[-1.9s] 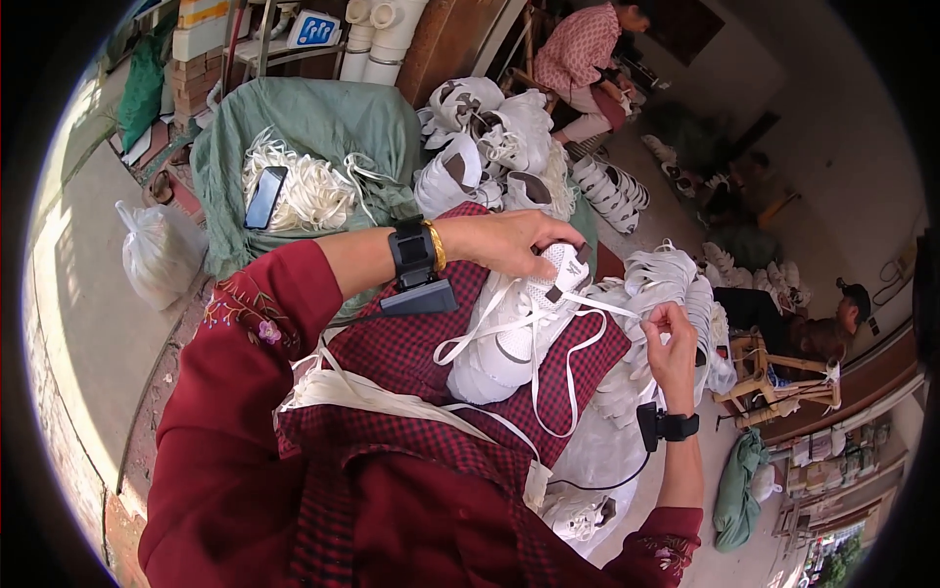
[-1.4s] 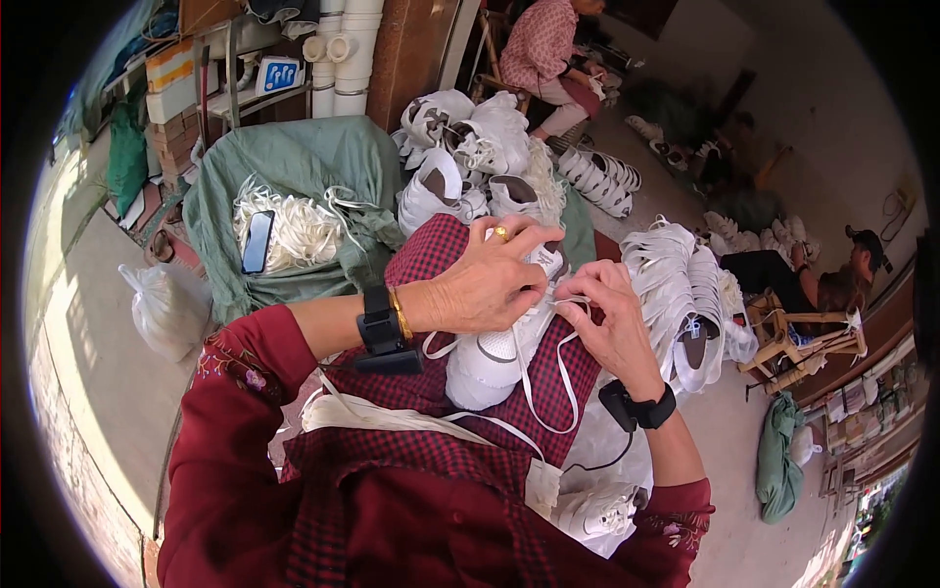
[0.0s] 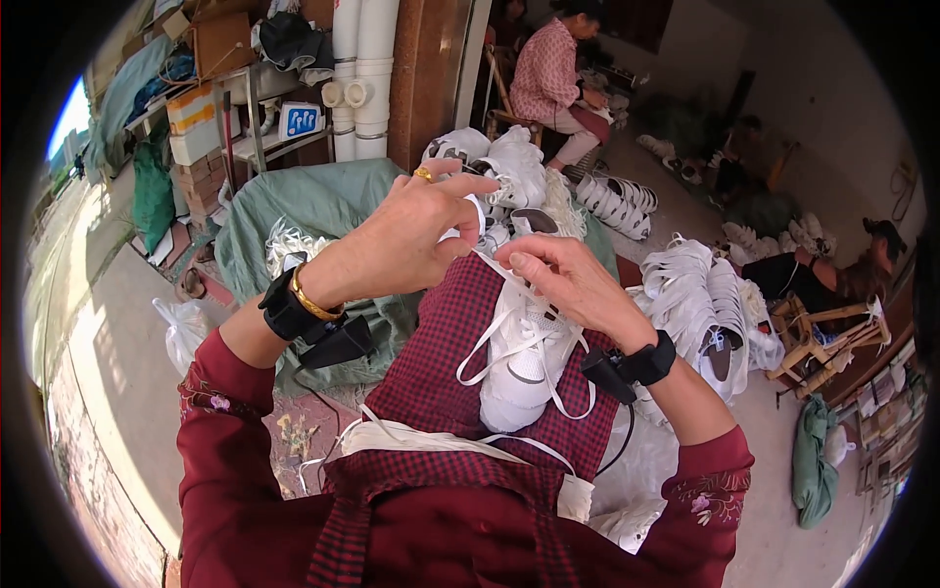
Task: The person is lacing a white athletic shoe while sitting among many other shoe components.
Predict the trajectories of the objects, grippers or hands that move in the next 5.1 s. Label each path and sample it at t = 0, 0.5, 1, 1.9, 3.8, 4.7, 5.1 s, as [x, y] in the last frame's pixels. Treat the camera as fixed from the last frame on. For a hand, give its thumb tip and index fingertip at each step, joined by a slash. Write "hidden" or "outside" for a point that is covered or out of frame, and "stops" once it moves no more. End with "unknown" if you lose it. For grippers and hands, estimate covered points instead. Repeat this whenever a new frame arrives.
white flat shoelace: [526, 315] [544, 328] [535, 334] [540, 334] [539, 334] [543, 337] [543, 341]
left hand: [449, 244]/[451, 244] [547, 288]/[556, 254] [536, 319]/[559, 295] [540, 317]/[568, 293] [535, 312]/[554, 292] stops
right hand: [516, 262]/[509, 261] [624, 282]/[610, 291] [572, 318]/[572, 317] [569, 319]/[571, 318] [560, 319]/[566, 317] stops

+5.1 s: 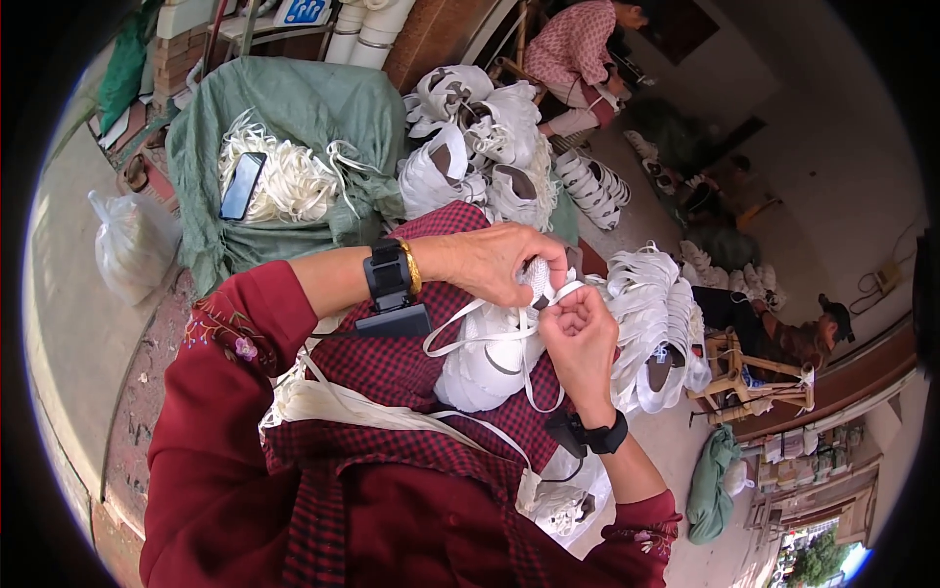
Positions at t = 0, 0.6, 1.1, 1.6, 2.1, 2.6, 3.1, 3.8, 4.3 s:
white flat shoelace: [523, 323] [524, 316] [524, 319] [524, 319] [524, 325] [527, 310] [484, 289] [540, 323] [534, 317]
left hand: [520, 297]/[548, 283] [517, 292]/[528, 272] [520, 282]/[543, 277] [517, 290]/[526, 278] [510, 288]/[518, 279] [448, 223]/[451, 213] [347, 128]/[343, 120] [498, 320]/[483, 319] [494, 270]/[478, 269]
right hand: [546, 311]/[557, 305] [548, 301]/[564, 298] [552, 301]/[565, 298] [540, 307]/[557, 311] [534, 303]/[552, 308] [561, 277]/[557, 274] [560, 283]/[556, 281] [558, 359]/[563, 357] [562, 319]/[583, 335]

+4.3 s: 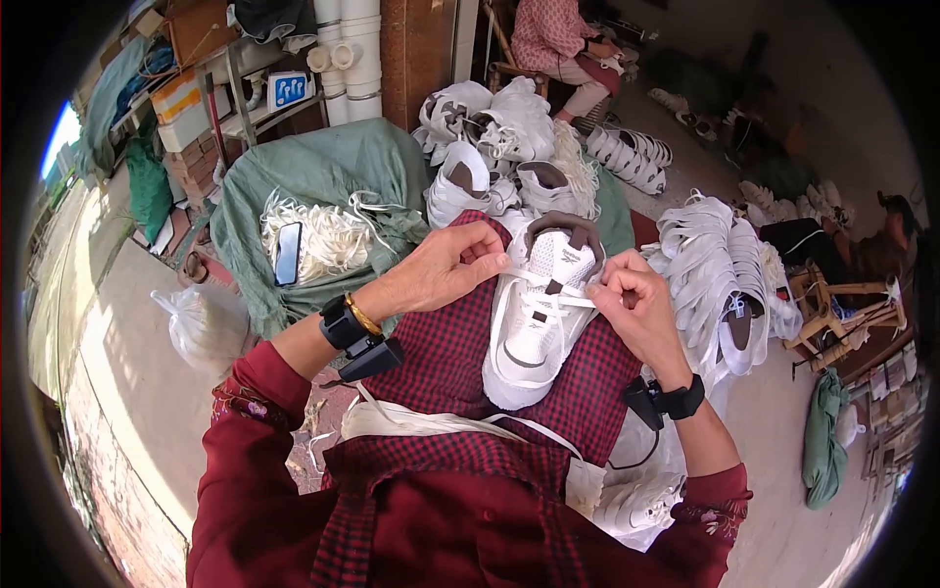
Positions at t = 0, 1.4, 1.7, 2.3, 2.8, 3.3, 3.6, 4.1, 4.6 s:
white flat shoelace: [545, 298] [544, 297] [539, 296] [581, 295] [543, 300] [540, 305] [540, 305] [547, 302] [547, 296]
left hand: [504, 264]/[495, 268] [514, 280]/[508, 296] [472, 257]/[459, 284] [524, 311]/[524, 277] [545, 259]/[535, 236] [545, 266]/[541, 249] [539, 279]/[558, 233] [539, 263]/[552, 233] [519, 275]/[508, 252]
right hand: [590, 294]/[620, 305] [582, 297]/[592, 287] [584, 322]/[593, 317] [773, 344]/[775, 342] [607, 270]/[617, 247] [566, 260]/[585, 254] [569, 267]/[576, 251] [607, 281]/[618, 315] [595, 286]/[593, 307]

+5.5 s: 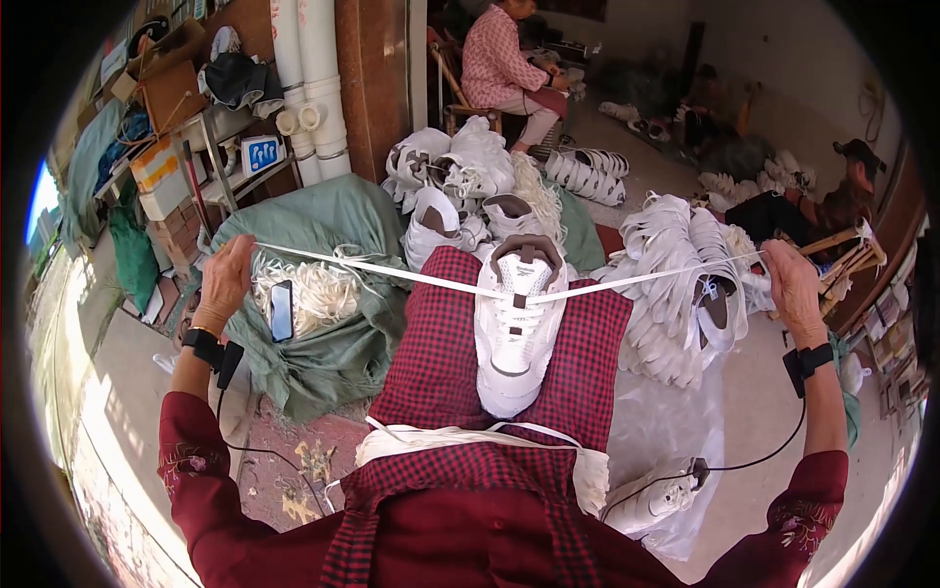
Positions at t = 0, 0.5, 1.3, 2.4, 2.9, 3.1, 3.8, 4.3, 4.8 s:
white flat shoelace: [519, 303] [518, 307] [519, 309] [514, 309] [515, 311] [513, 310] [505, 310] [500, 312] [511, 300]
left hand: [253, 251]/[253, 244] [284, 250]/[290, 234] [467, 278]/[478, 270] [473, 280]/[481, 272] [487, 285]/[488, 278] [491, 290]/[490, 284] [501, 299]/[502, 281] [492, 298]/[498, 264] [479, 287]/[497, 263]
right hand: [768, 257]/[767, 252] [772, 283]/[770, 267] [565, 299]/[568, 292] [564, 303]/[559, 281] [566, 289]/[569, 290] [559, 295]/[572, 290] [525, 290]/[518, 265] [512, 290]/[514, 266] [596, 247]/[594, 237]

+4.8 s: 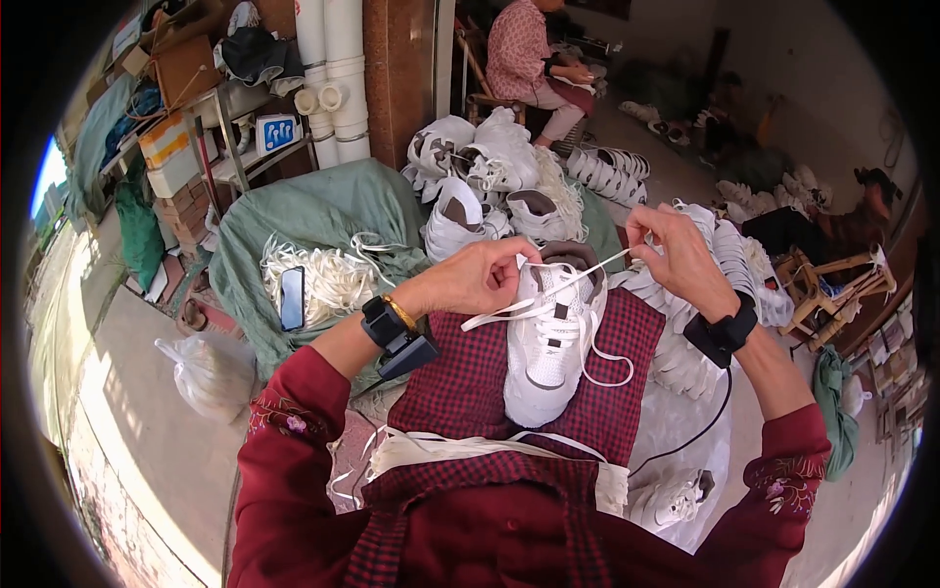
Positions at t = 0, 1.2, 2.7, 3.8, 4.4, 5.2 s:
left hand: [513, 291]/[533, 267] [401, 234]/[400, 230] [512, 278]/[510, 274] [529, 279]/[526, 272] [529, 273]/[530, 268] [576, 283]/[576, 276]
right hand: [636, 259]/[635, 249] [697, 278]/[697, 274] [600, 303]/[602, 296] [554, 288]/[548, 271] [632, 264]/[636, 255] [595, 307]/[597, 292]

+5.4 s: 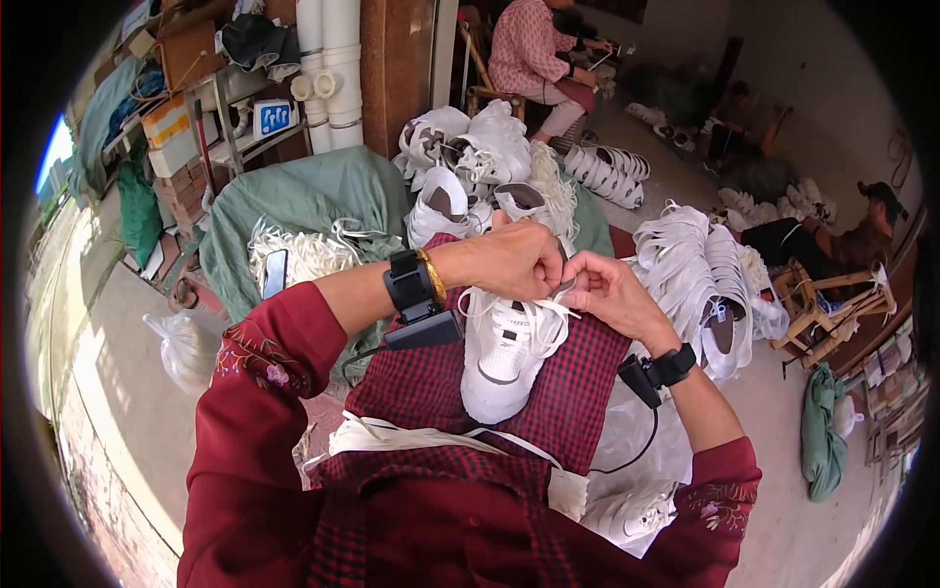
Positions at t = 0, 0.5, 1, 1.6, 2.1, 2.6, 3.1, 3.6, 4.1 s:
white sneaker upper with brown lining: [510, 332] [507, 329] [596, 249] [641, 281] [602, 214] [444, 240] [341, 183] [358, 276] [341, 316]
white flat shoelace: [521, 312] [516, 302] [624, 211] [689, 255] [631, 207] [472, 220] [287, 144] [308, 221] hidden
white sneaker upper with brown lining: hidden hidden [513, 332] [513, 332] [513, 332] [513, 332] [513, 332] [518, 329] [612, 220]
left hand: [542, 292]/[540, 286] [475, 240]/[482, 219] [460, 266]/[466, 254] [515, 248]/[507, 252] [473, 196]/[482, 212] [453, 208]/[429, 153] [321, 177]/[341, 159] [318, 259]/[366, 234] [358, 294]/[373, 241]
right hand: [561, 300]/[565, 286] [541, 272]/[555, 260] [615, 214]/[598, 223] [670, 243]/[655, 238] [655, 179]/[638, 190] [466, 186]/[482, 186] [537, 243]/[539, 229] [534, 254]/[543, 250] [675, 202]/[674, 228]

